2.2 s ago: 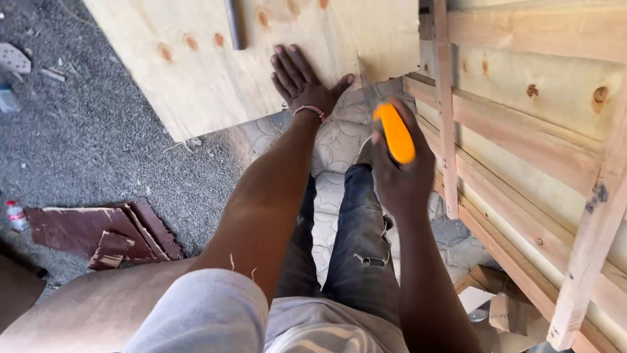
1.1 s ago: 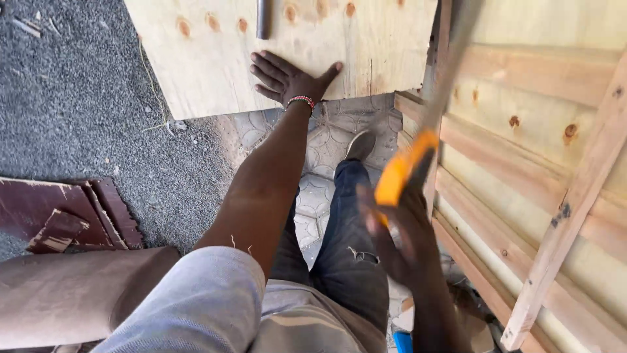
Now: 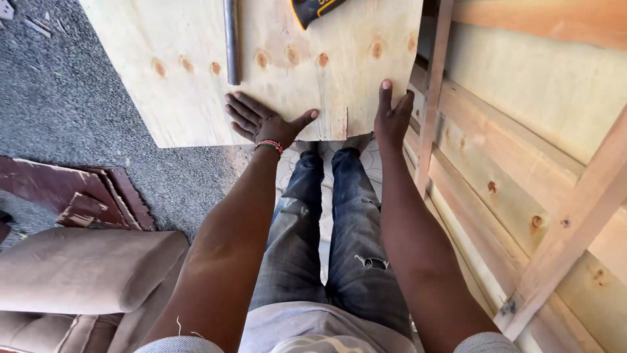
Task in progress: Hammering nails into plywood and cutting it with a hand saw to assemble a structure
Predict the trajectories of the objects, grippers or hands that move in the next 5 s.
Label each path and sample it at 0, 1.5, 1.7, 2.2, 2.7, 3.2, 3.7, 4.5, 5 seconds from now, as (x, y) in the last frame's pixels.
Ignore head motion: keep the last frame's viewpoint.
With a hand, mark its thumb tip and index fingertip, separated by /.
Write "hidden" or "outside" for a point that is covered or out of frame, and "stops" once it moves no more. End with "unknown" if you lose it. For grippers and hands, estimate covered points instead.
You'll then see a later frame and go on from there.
orange-handled hand saw: (313, 10) (313, 10) (313, 10) (313, 10) (313, 10) (313, 10) (309, 3) (434, 287) (358, 268)
rectangular plywood offcut: hidden (368, 124) (369, 126) (374, 116) (414, 141) (383, 87) stops
left hand: (319, 114)/(237, 91) (329, 106)/(318, 60) (333, 107)/(318, 60) (341, 106)/(317, 58) (341, 109)/(319, 61) (338, 110)/(318, 62) (344, 108)/(322, 54) (339, 105)/(315, 52) (333, 101)/(313, 53)
right hand: (387, 80)/(397, 88) (377, 116)/(374, 109) (375, 116)/(372, 112) (379, 109)/(377, 112) (411, 142)/(416, 141) (399, 120)/(400, 110) (333, 38)/(321, 10) outside (332, 317)/(349, 345)

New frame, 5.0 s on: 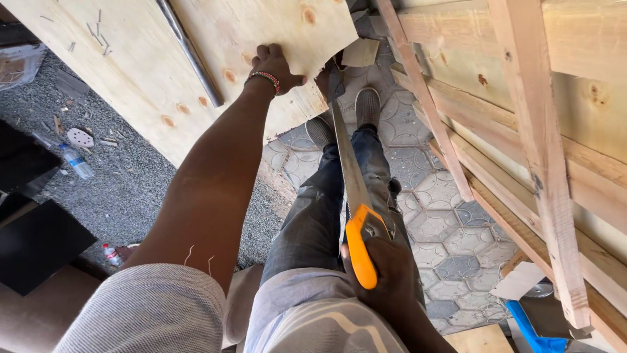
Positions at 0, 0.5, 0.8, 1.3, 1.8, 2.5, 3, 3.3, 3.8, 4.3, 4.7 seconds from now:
orange-handled hand saw: (359, 201) (326, 162) (325, 172) (318, 191) (331, 163) (327, 202) (318, 217) (356, 209) (330, 199) (329, 181) (302, 151)
right hand: (346, 250)/(371, 271) (301, 207)/(328, 224) (304, 228)/(337, 249) (299, 254)/(332, 274) (312, 221)/(338, 228) (304, 277)/(333, 295) (321, 283)/(337, 290) (339, 284)/(349, 284) (321, 252)/(331, 238) (323, 217)/(334, 189) (281, 182)/(293, 153)

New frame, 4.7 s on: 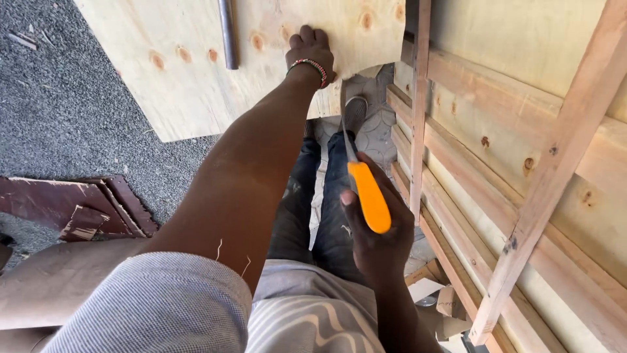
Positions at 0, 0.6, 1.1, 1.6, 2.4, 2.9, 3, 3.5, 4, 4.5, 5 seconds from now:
orange-handled hand saw: (355, 165) (358, 196) (369, 220) (381, 246) (377, 258) (385, 260) (392, 261) (366, 169) (366, 159) (373, 186) (366, 185)
right hand: (345, 197)/(357, 168) (343, 244)/(356, 215) (360, 279)/(367, 255) (368, 312)/(374, 312) (387, 331)/(397, 283) (423, 308)/(395, 315) (416, 283)/(398, 282) (358, 186)/(364, 205) (357, 191)/(377, 216) (363, 233)/(378, 259) (361, 235)/(380, 261)

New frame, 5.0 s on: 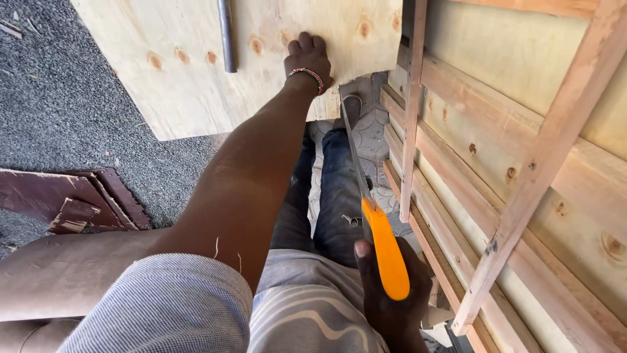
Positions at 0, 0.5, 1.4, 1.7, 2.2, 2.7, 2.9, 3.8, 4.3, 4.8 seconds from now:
orange-handled hand saw: (367, 196) (371, 219) (357, 137) (354, 131) (358, 97) (356, 81) (375, 91) (480, 205) (413, 71) hidden
right hand: (362, 243)/(379, 267) (361, 277)/(378, 295) (341, 159)/(355, 177) (344, 158)/(355, 179) (341, 110)/(352, 124) (340, 89)/(353, 102) (348, 99)/(360, 114) (432, 297)/(411, 310) (377, 162)/(384, 152) unknown

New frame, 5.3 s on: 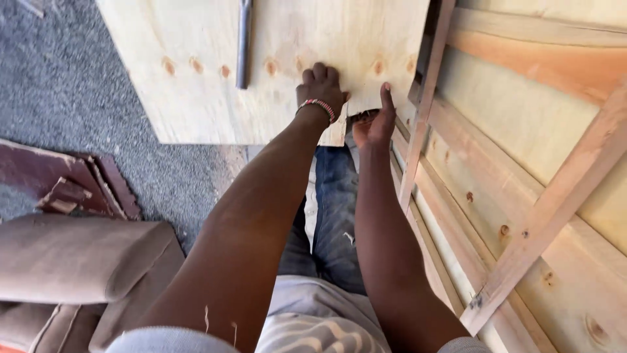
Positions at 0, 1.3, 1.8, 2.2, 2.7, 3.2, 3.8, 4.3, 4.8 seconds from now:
jagged plywood fragment: hidden hidden hidden hidden (403, 97) (404, 93) (408, 85) (403, 80) (425, 120)
right hand: (387, 82)/(380, 96) (382, 104)/(377, 107) (388, 100)/(387, 110) (398, 86)/(396, 87) (384, 88)/(392, 90) (384, 87)/(397, 90) (386, 85)/(417, 89) (385, 83)/(406, 81) (419, 121)/(433, 117)

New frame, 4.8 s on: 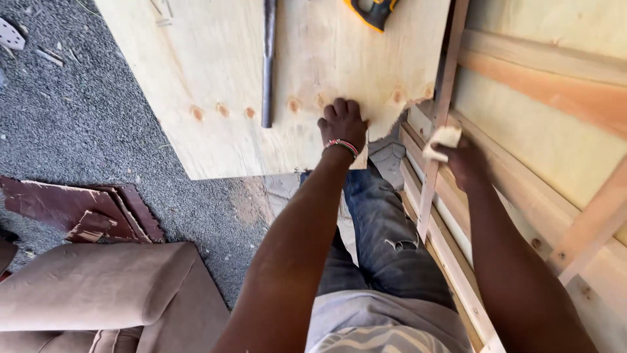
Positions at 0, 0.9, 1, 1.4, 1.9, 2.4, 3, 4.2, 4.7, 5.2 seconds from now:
steel claw hammer: (268, 51) (268, 51) (268, 51) (268, 51) (268, 51) (268, 51) (268, 51) (266, 44) (339, 159) (379, 242)
small plywood chip: hidden (380, 133) (379, 133) (378, 130) (378, 132) (416, 156) hidden hidden hidden hidden
right hand: (438, 143)/(450, 137) (383, 116)/(390, 125) (387, 115)/(389, 125) (383, 113)/(385, 125) (386, 115)/(387, 135) (413, 159)/(414, 161) (391, 145)/(393, 135) (258, 79)/(278, 66) (326, 190)/(332, 189) (371, 241)/(360, 243)

